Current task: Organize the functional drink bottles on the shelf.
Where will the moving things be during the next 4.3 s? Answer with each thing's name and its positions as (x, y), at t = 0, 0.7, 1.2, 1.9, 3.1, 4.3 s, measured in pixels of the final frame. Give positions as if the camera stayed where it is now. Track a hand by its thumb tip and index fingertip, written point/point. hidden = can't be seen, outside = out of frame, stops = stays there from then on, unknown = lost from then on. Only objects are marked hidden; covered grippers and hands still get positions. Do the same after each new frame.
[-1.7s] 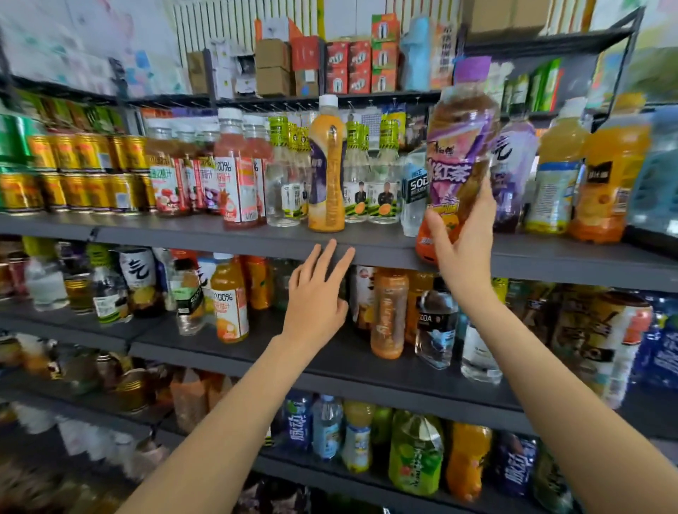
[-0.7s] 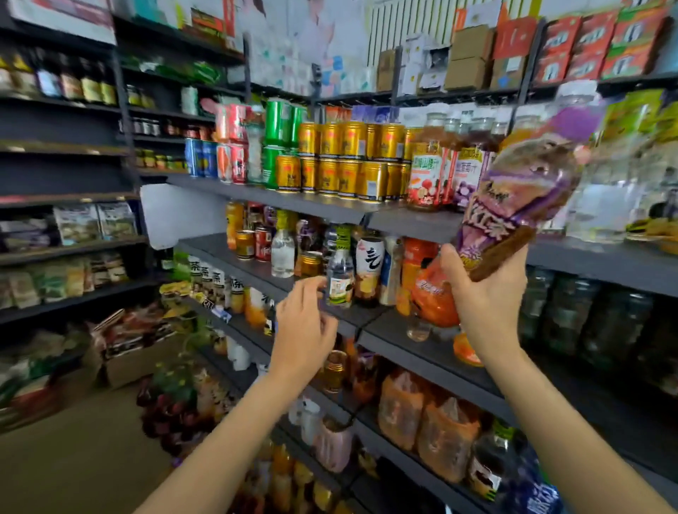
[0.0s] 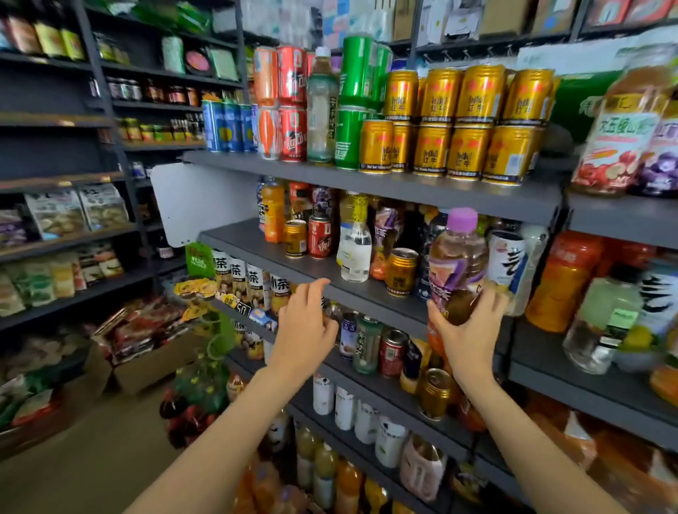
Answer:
purple-capped iced tea bottle: (456, 278) (403, 257) (377, 243) (362, 241) (551, 324) outside
purple-capped iced tea bottle: (385, 238) (385, 238) (385, 238) (385, 238) (387, 255) outside
clear bottle with yellow neck wrap: (355, 242) (356, 238) (355, 241) (325, 232) (331, 233) hidden
left hand: (328, 314)/(327, 279) (359, 257)/(347, 238) (365, 259)/(356, 231) (338, 251)/(331, 226) (401, 274)/(373, 255) outside
right hand: (429, 300)/(467, 282) (387, 271)/(415, 260) (365, 259)/(397, 250) (355, 256)/(386, 247) (509, 348)/(557, 322) outside

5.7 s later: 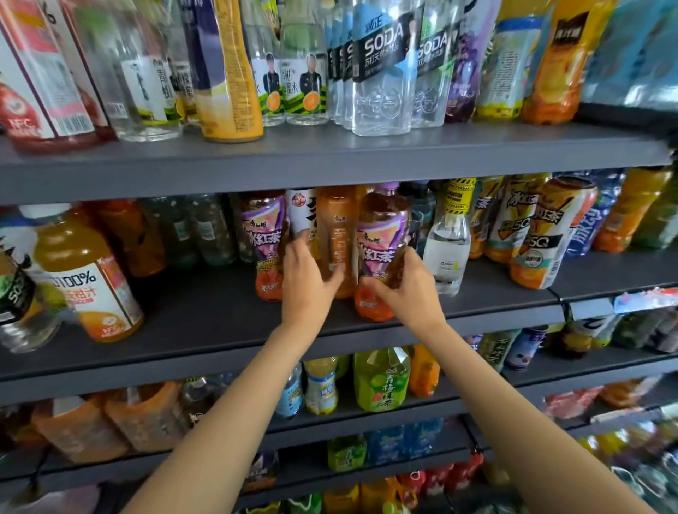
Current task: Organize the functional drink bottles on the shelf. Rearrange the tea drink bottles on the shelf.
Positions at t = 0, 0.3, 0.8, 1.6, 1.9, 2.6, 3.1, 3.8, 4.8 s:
purple-capped iced tea bottle: (379, 252) (411, 250) (352, 263) stops
orange jasmine tea bottle: (337, 238) (339, 236) (305, 245) (309, 260) stops
soda water bottle with blue and black label: (416, 223) (416, 223) (407, 229) (422, 272) (397, 197) (509, 40) (486, 34) (384, 38) (384, 38)
clear bottle with yellow neck wrap: (448, 238) (448, 238) (448, 238) (448, 238) (448, 238) (448, 238) (448, 238) (448, 238) (497, 46)
left hand: (341, 261)/(308, 228) (355, 256)/(319, 232) (322, 272)/(286, 246) (290, 224)/(295, 196) (263, 186)/(275, 151) (414, 95)/(398, 45) (396, 78)/(372, 28) (380, 160)/(381, 117) (283, 134)/(279, 86)
right hand: (363, 275)/(388, 253) (393, 274)/(424, 253) (361, 240)/(386, 226) (390, 262)/(403, 192) (377, 191)/(381, 102) (501, 11)/outside (457, 110)/outside (529, 174)/(514, 176) (430, 157)/(452, 31)

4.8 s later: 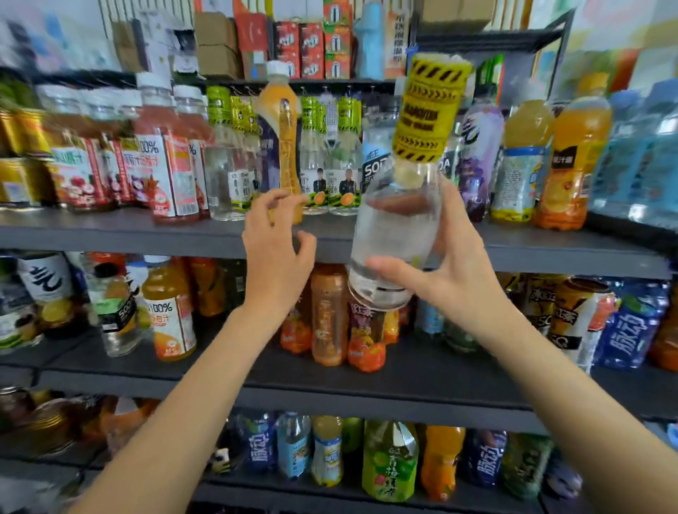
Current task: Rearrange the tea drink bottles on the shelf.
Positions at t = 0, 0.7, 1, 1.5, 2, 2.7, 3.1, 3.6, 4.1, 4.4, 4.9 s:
clear bottle with yellow neck wrap: (403, 196) (259, 157) (244, 157) (308, 161) (237, 159) (218, 160) stops
yellow and navy milk tea bottle: (279, 138) (279, 138) (279, 138) (279, 138) (279, 138) (279, 138) (279, 138) (291, 151) (239, 150) (168, 271) (27, 322)
honey water bottle with green neck wrap: (226, 159) (226, 159) (228, 156) (258, 149) stops
left hand: (303, 227)/(306, 198) (214, 211)/(219, 177) (226, 189)/(213, 153) (261, 184)/(249, 147) (191, 179)/(194, 154) (169, 192)/(147, 142) (168, 193)/(148, 144) (160, 201)/(152, 178) (155, 298)/(168, 274) (92, 321)/(101, 294) outside
right hand: (363, 254)/(402, 177) (230, 178)/(281, 128) (218, 179)/(265, 130) (279, 180)/(327, 134) (212, 177)/(249, 117) (219, 197)/(222, 128) (213, 198)/(217, 140) (267, 182)/(303, 176) (203, 219)/(238, 197) (135, 336)/(163, 292) (5, 357)/(44, 328)

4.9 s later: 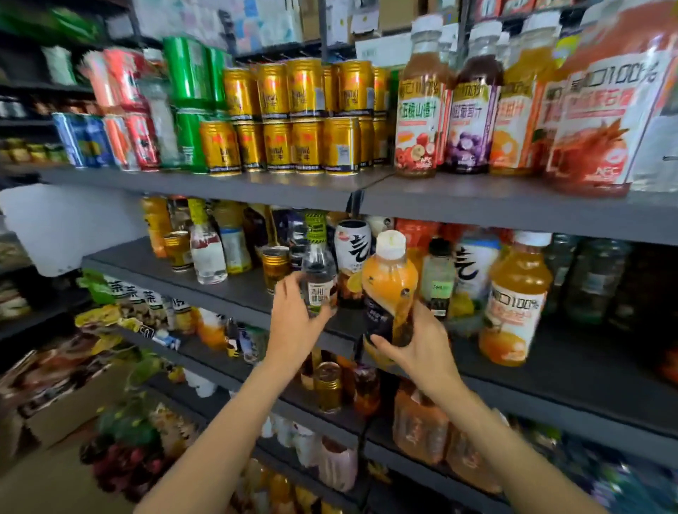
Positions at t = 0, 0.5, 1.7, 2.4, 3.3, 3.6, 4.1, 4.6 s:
yellow and navy milk tea bottle: (388, 299) (380, 269) (391, 270) stops
honey water bottle with green neck wrap: (318, 265) (320, 269) outside outside outside stops
left hand: (327, 298)/(304, 269) (333, 288)/(311, 264) (631, 133)/(645, 91) (616, 152)/(643, 102) (619, 154)/(638, 113) (622, 151)/(635, 115) outside outside
right hand: (370, 334)/(392, 306) (373, 294)/(407, 286) outside outside outside outside outside outside

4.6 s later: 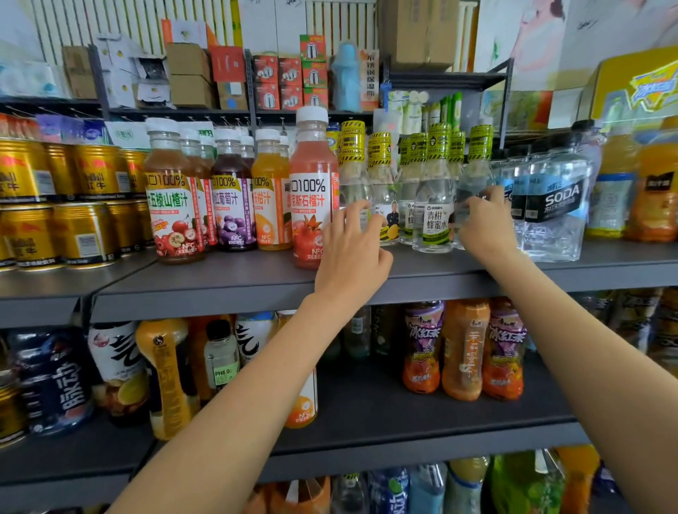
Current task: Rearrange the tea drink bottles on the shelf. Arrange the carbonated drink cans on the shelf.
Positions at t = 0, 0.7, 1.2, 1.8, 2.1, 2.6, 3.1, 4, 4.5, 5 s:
dark blue sports drink bottle with pale cap: (51, 379) (51, 379) (57, 366) (109, 481) outside outside outside outside outside outside
left hand: (375, 246)/(382, 221) (17, 427)/(20, 397) outside (49, 459)/(69, 419) outside/(301, 468) outside outside outside outside outside
right hand: (469, 225)/(470, 207) (47, 417)/(56, 383) (21, 391)/(89, 367) outside/(135, 451) outside outside outside outside outside outside

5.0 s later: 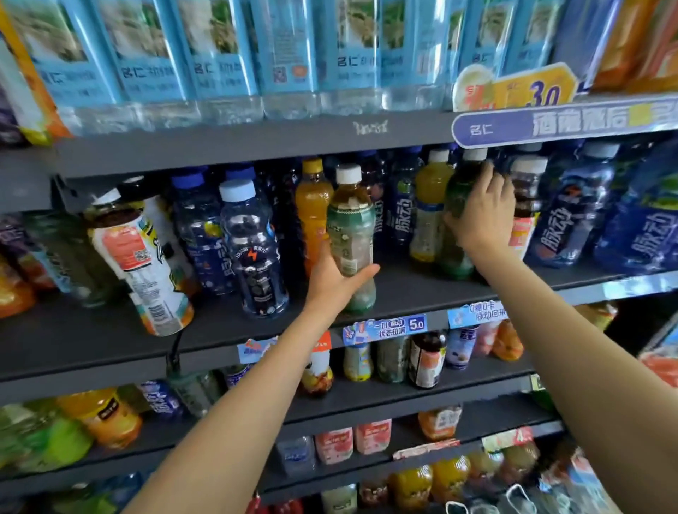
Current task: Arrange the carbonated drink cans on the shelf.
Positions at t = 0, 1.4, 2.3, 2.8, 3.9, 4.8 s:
green tea bottle with white cap: (352, 238) hidden outside outside stops
green tea bottle with white cap: (463, 212) outside outside outside outside outside
left hand: (378, 264)/(343, 231) outside outside outside outside outside
right hand: (446, 206)/(497, 157) outside outside outside outside outside

